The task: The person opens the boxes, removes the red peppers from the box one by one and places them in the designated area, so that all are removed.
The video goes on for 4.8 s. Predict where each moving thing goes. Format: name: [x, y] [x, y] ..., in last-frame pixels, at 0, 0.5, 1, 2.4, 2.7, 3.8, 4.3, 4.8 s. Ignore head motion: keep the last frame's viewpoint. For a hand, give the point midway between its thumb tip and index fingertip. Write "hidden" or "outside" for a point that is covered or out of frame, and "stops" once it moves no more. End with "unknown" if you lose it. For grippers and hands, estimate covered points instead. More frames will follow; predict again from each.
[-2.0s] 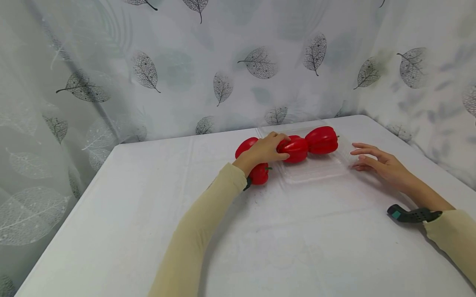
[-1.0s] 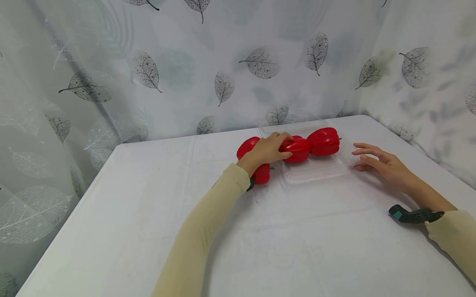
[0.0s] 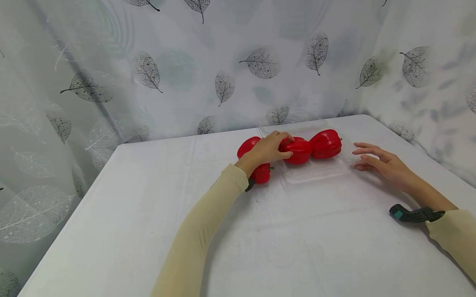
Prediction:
red bell pepper: [296, 151] [296, 152] [296, 152] [297, 152] [296, 151] [296, 145] [295, 144] [293, 141]
left hand: [294, 148] [294, 148] [294, 148] [294, 146] [294, 145] [292, 141] [290, 140] [287, 138]

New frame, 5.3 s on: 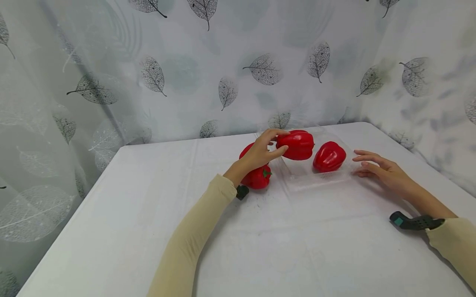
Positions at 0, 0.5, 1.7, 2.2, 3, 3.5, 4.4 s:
red bell pepper: [295, 145] [295, 144] [288, 144] [279, 142] [262, 137] [248, 134] [232, 135]
left hand: [289, 142] [289, 141] [281, 141] [272, 140] [256, 136] [242, 132] [226, 134]

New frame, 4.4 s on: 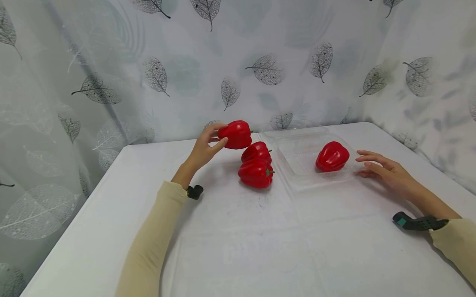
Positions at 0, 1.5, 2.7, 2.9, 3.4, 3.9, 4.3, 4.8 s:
red bell pepper: [235, 134] [222, 145] [222, 153] [222, 153] [224, 155] [225, 156] [222, 158] [226, 157]
left hand: [229, 133] [217, 143] [217, 151] [217, 151] [219, 152] [220, 153] [218, 150] [218, 147]

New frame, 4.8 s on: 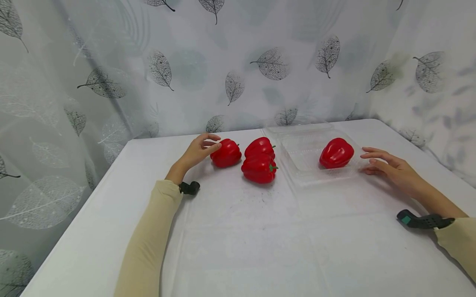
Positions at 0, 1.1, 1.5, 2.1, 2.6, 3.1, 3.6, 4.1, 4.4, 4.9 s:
left hand: [222, 142] [233, 140] [238, 140] [245, 142] [252, 144] [259, 147] [266, 152] [274, 153] [279, 153] [291, 153]

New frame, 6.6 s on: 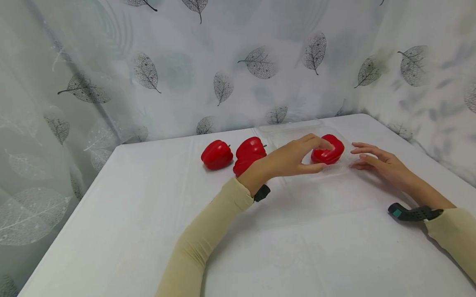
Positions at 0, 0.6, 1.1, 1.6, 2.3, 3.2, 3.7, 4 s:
left hand: [328, 160] [334, 157] [334, 152] [332, 148] [326, 149] [323, 148] [327, 148] [328, 146]

